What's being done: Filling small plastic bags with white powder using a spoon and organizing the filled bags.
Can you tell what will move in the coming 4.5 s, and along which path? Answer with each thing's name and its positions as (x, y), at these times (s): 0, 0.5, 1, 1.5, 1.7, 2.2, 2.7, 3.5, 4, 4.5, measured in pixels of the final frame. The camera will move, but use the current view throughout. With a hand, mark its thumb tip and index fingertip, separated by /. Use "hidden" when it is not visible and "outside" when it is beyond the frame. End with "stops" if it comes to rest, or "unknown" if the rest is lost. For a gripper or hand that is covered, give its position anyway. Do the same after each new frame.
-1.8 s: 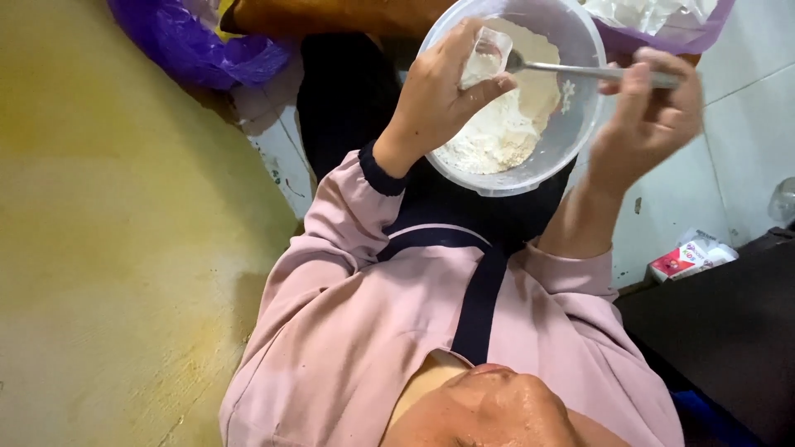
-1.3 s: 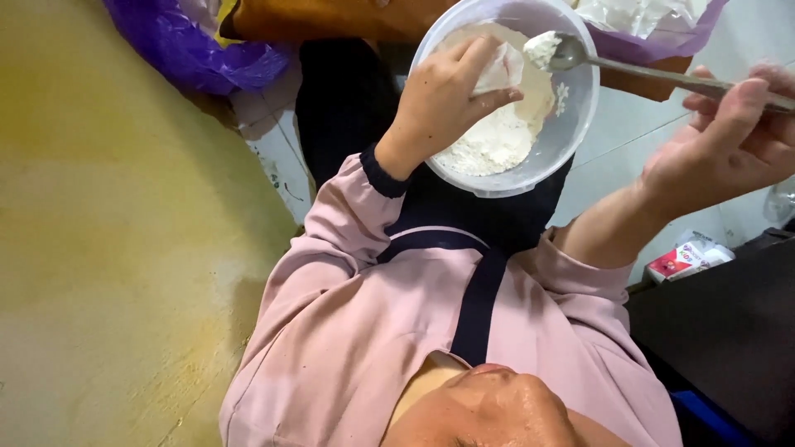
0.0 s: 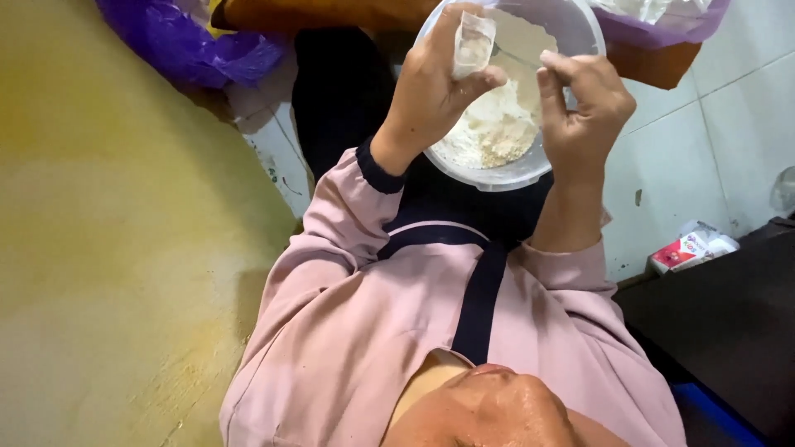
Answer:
metal spoon: (527, 63) (519, 74) (517, 79) (521, 79) (536, 77) (641, 59) (642, 83) (602, 116) (569, 75) (530, 70)
small clear zip bag of powder: (473, 45) (480, 43) (481, 46) (483, 46) (481, 49) (502, 68) (505, 71) (502, 62) (487, 49) (484, 42)
left hand: (508, 86)/(481, 13) (514, 91)/(490, 4) (515, 95)/(490, 3) (518, 95)/outside (518, 98)/(491, 5) (528, 102)/(500, 40) (527, 105)/(500, 46) (524, 90)/(499, 29) (514, 78)/(483, 14) (518, 73)/outside
right hand: (542, 67)/(545, 56) (518, 78)/(525, 64) (518, 84)/(524, 73) (531, 79)/(536, 65) (558, 72)/(561, 57) (743, 63)/(735, 55) (760, 85)/(759, 75) (654, 151)/(664, 153) (594, 76)/(596, 70) (544, 67)/(545, 56)

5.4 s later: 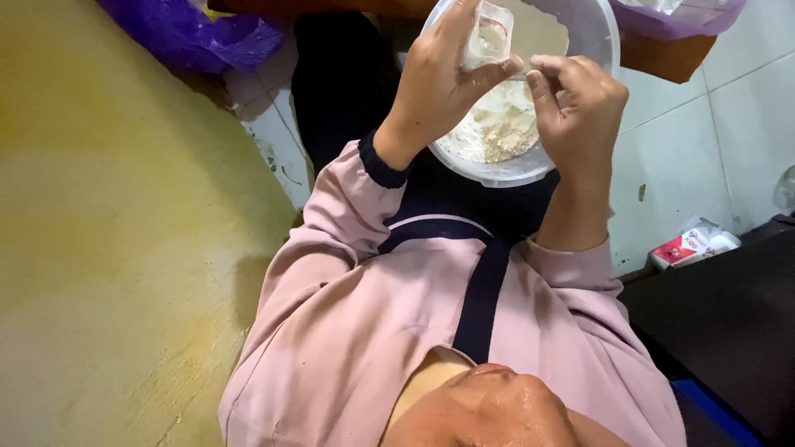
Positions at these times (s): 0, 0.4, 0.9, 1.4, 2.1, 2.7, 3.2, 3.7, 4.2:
metal spoon: (525, 72) (525, 76) (533, 73) (639, 54) (606, 81) (629, 92) (544, 64) (520, 68) (515, 73)
small clear zip bag of powder: (489, 36) (489, 37) (488, 37) (504, 53) (504, 58) (506, 46) (490, 40) (479, 31) (481, 34)
left hand: (523, 70)/outside (522, 69)/outside (523, 72)/outside (530, 95)/(503, 21) (531, 94)/(503, 33) (526, 74)/(504, 15) (522, 78)/(493, 8) (505, 49)/outside (506, 56)/(489, 1)
right hand: (532, 73)/(537, 59) (535, 73)/(539, 59) (553, 67)/(557, 54) (743, 55)/(728, 56) (688, 94)/(688, 82) (717, 157)/(712, 151) (569, 65)/(571, 59) (531, 72)/(532, 60) (523, 78)/(527, 65)

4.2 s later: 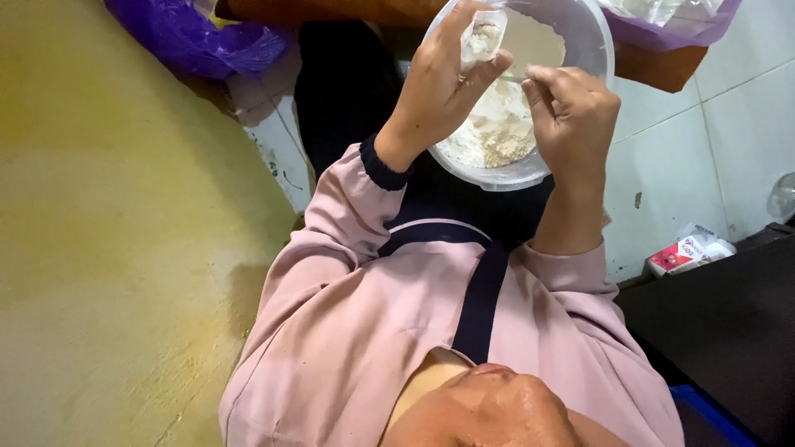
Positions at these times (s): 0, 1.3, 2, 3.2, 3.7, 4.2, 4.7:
metal spoon: (517, 78) (546, 73) (624, 51) (572, 105) (647, 90) (580, 106) (523, 120)
small clear zip bag of powder: (483, 40) (482, 44) (486, 53) (507, 66) (507, 59) (506, 52) (510, 49)
left hand: (508, 61)/(492, 8) (511, 64)/(490, 8) (517, 74)/(496, 20) (531, 98)/(505, 45) (532, 90)/(507, 32) (526, 78)/(509, 20) (528, 75)/(507, 17)
right hand: (525, 83)/(528, 70) (583, 68)/(584, 59) (711, 67)/(709, 57) (628, 116)/(630, 107) (741, 147)/(722, 130) (524, 82)/(525, 70) (531, 85)/(541, 73)

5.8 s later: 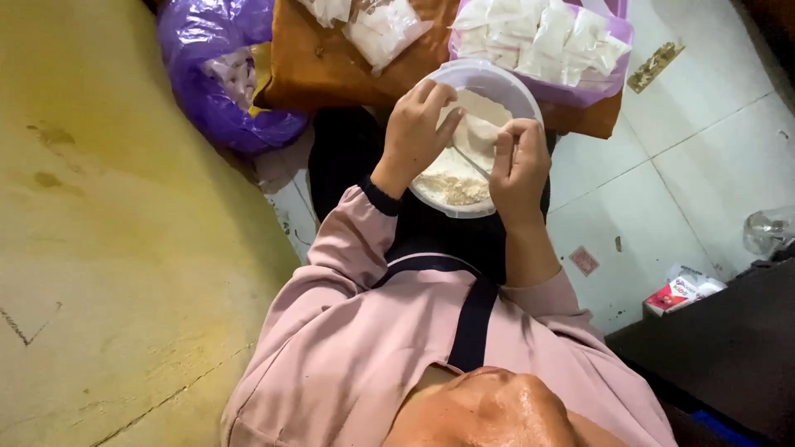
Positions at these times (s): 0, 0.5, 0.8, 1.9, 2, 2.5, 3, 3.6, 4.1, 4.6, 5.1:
small clear zip bag of powder: (478, 130) (498, 116) (498, 122) (468, 139) (460, 141) (458, 143) (457, 146) stops
left hand: (458, 113)/(452, 100) (452, 111)/(453, 105) (457, 129)/(461, 121) (450, 134)/(450, 139) (452, 136)/(452, 142) (449, 135)/(451, 140) (445, 137)/(447, 144) (449, 138)/(448, 141) (452, 139)/(451, 142) (459, 144)/(455, 140) (451, 141)/(448, 140)
right hand: (502, 133)/(502, 136) (524, 106)/(519, 113) (527, 108)/(516, 121) (486, 133)/(484, 142) (468, 138)/(470, 145) (468, 140)/(472, 146) (463, 149)/(474, 146) stops

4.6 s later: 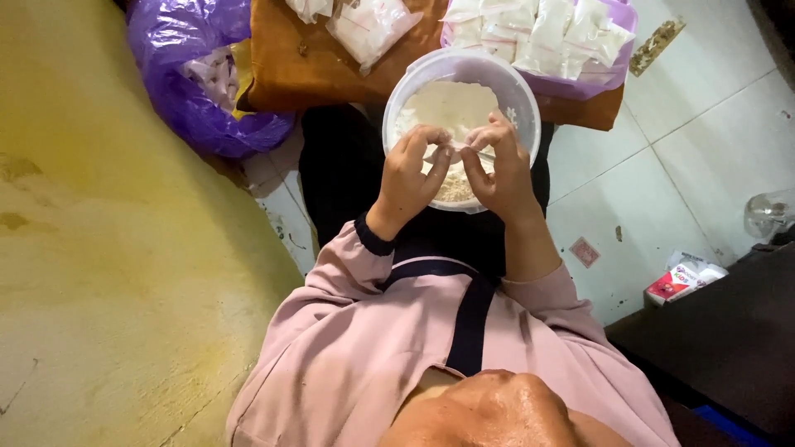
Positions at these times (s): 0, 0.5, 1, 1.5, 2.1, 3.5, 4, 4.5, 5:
left hand: (451, 145)/(447, 140) (443, 142)/(439, 140) (450, 149)/(446, 139) (445, 147)/(436, 153) (438, 141)/(425, 153) (441, 144)/(421, 161) (431, 141)/(414, 161) stops

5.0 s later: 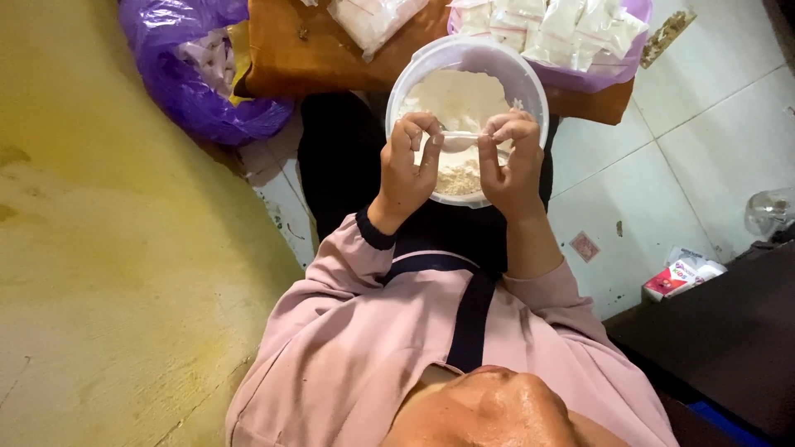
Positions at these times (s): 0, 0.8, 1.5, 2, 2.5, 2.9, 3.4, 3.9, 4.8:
small clear zip bag of powder: (458, 142) (462, 143) (451, 149) (457, 149) (471, 144) (487, 145) (547, 104) (642, 40) (639, 36)
left hand: (437, 132)/(419, 153) (454, 138)/(435, 145) (473, 153)/(447, 135) (473, 158)/(453, 132) (475, 157)/(451, 124) (465, 146)/(447, 121) (479, 125)/(466, 108) (488, 115)/(474, 100) (487, 114)/(471, 102)
right hand: (481, 133)/(496, 139) (470, 139)/(486, 141) (466, 140)/(469, 143) (473, 139)/(474, 143) (493, 134)/(490, 137) (510, 135)/(506, 138) (577, 95)/(567, 100) (682, 35)/(669, 47) (608, 55)/(634, 45)

